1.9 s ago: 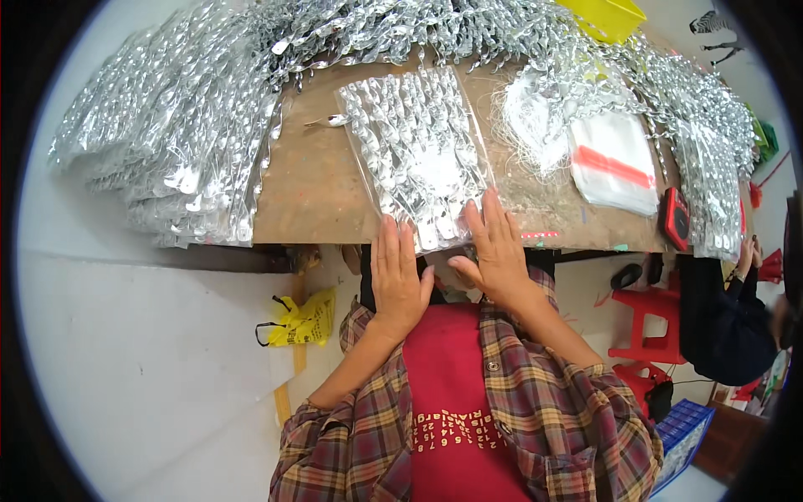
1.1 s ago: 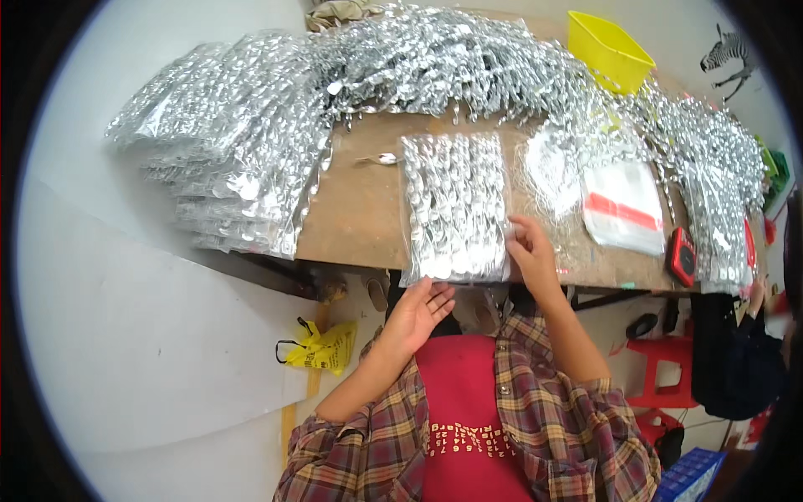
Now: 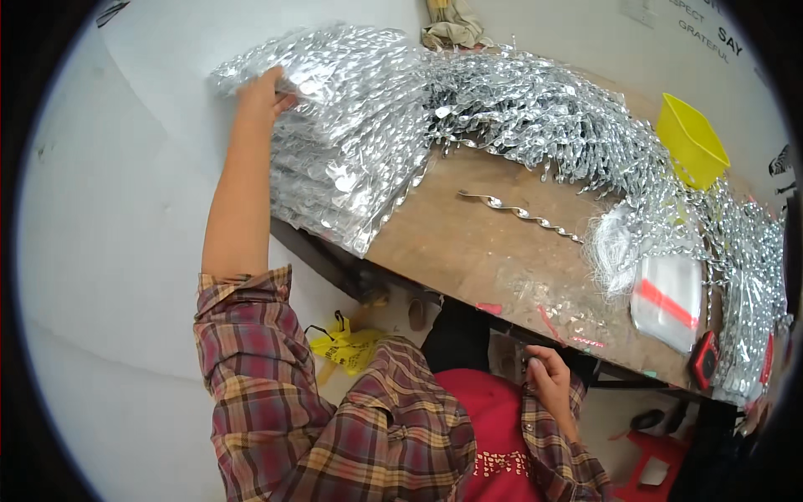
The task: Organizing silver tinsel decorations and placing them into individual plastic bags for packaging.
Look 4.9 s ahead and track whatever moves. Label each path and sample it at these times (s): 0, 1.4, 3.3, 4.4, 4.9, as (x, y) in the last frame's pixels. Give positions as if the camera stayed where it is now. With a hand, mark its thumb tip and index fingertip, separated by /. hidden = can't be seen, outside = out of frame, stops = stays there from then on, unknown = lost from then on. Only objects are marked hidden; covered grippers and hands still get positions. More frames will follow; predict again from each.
clear bag of silver spirals: (336, 75) (350, 70) (358, 82) stops
twisted silver strip: (521, 213) (521, 213) (521, 213) (535, 218) (568, 254)
left hand: (288, 63)/(278, 65) (340, 82)/(324, 45) (348, 73)/(343, 37) (496, 213)/(504, 202) (530, 285)/(534, 276)
right hand: (533, 362)/(530, 351) (529, 361)/(524, 354) (528, 357)/(524, 350) (601, 438)/(601, 433) (631, 350)/(633, 330)

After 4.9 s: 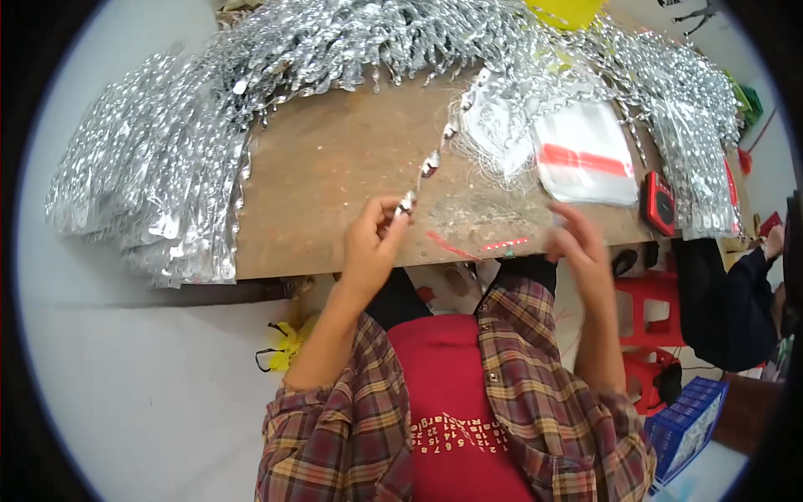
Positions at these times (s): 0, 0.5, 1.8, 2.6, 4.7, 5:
twisted silver strip: (433, 161) (490, 225) (398, 229) (403, 233) (393, 241) (387, 247)
bundle of white strings: (497, 132) (497, 132) (497, 132) (487, 117) (461, 126) (461, 132)
left hand: (403, 218)/(404, 205) (417, 265)/(426, 240) (409, 218)/(412, 216) (410, 224)/(417, 220) (401, 226)/(407, 223) (393, 225)/(403, 220)
right hand: (563, 236)/(556, 211) (557, 198)/(552, 197) (492, 181)/(487, 173) (493, 173)/(491, 167) (472, 165)/(462, 155) (503, 178)/(497, 170)

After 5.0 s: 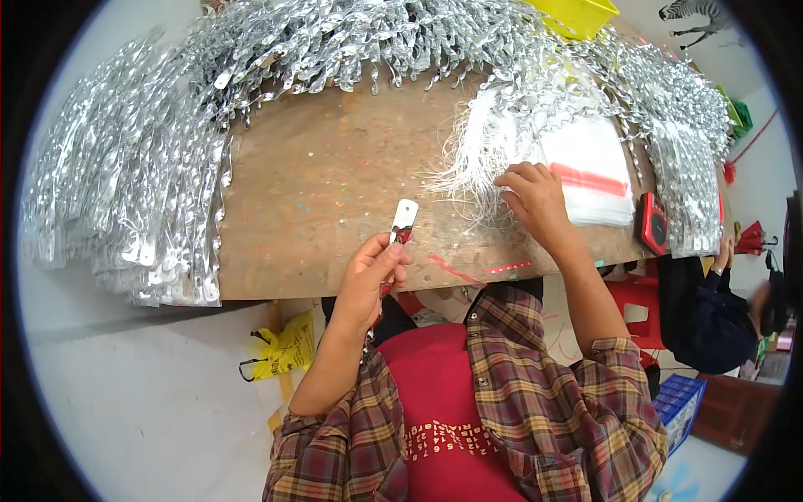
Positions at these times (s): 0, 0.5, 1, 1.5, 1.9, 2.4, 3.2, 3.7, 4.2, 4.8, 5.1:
twisted silver strip: (388, 270) (379, 268) (391, 263) (395, 261) (395, 265) (399, 266) (409, 265) (404, 269) (411, 272) (408, 260) (423, 254)
single white string: hidden hidden hidden (479, 224) (462, 235) (446, 246) (456, 233) (453, 228) (456, 247) (445, 249) (450, 250)
left hand: (395, 246)/(404, 239) (384, 243)/(395, 234) (399, 244)/(408, 238) (403, 247)/(411, 239) (401, 246)/(408, 240) (407, 249)/(414, 245) (428, 263)/(432, 243) (432, 269)/(426, 242) (436, 270)/(435, 246) (434, 247)/(432, 241) (450, 246)/(444, 231)
right hand: (508, 195)/(502, 187) (448, 202)/(451, 200) (459, 267)/(459, 260) (490, 215)/(487, 204) (473, 240)/(462, 233) (459, 246)/(462, 240) (472, 236)/(475, 220) (468, 235)/(472, 219) (466, 246)/(461, 230) (458, 244)/(445, 240) (460, 250)/(452, 252)

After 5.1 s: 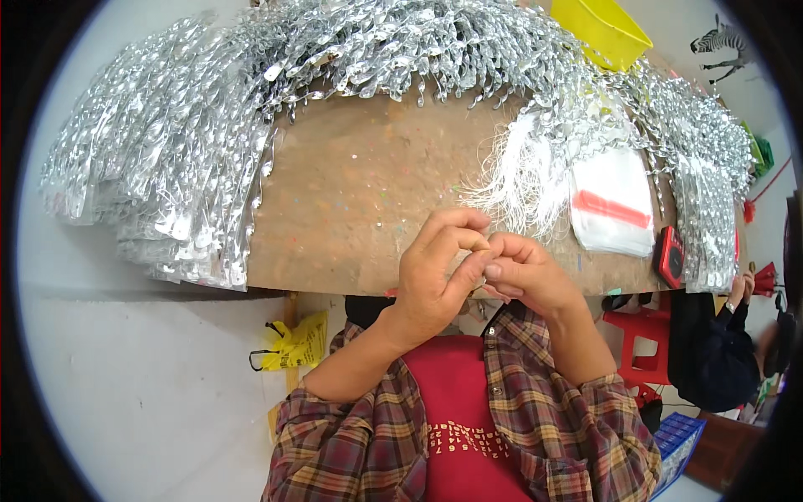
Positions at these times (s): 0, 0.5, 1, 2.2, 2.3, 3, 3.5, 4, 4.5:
twisted silver strip: (458, 262) (479, 257) (426, 268) (371, 315) (371, 313) (375, 308) (372, 309) (374, 308) (367, 317)
single white string: (484, 261) (507, 249) (490, 234) (471, 273) (472, 272) (462, 262) (462, 258) (461, 262) (462, 267)
left hand: (485, 257)/(481, 242) (492, 264)/(499, 228) (434, 281)/(449, 249) (455, 283)/(461, 278) (455, 283)/(460, 279) (451, 272)/(454, 267) (449, 264)/(456, 257) (453, 267)/(455, 265) (451, 267)/(455, 267)
right hand: (493, 261)/(485, 263) (520, 221)/(512, 224) (530, 210)/(521, 214) (486, 266)/(481, 262) (489, 264)/(483, 260) (477, 265)/(472, 261) stops

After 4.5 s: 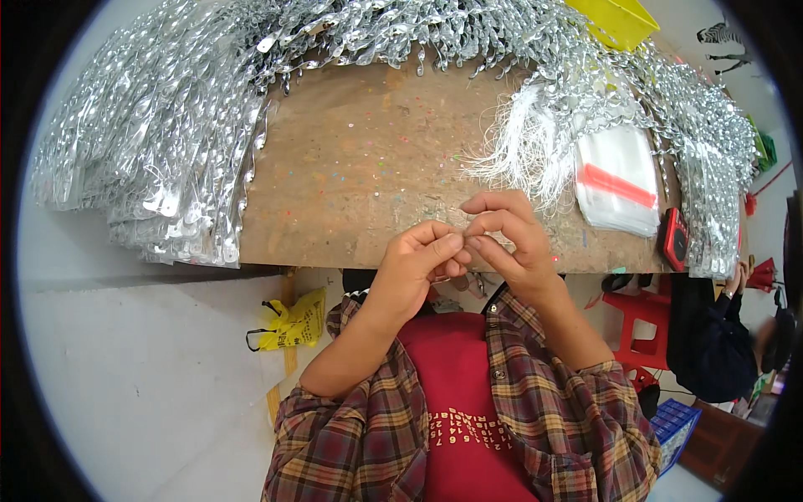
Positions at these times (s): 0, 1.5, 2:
right hand: (477, 239)/(477, 232) (470, 241)/(464, 221) (486, 209)/(489, 206)

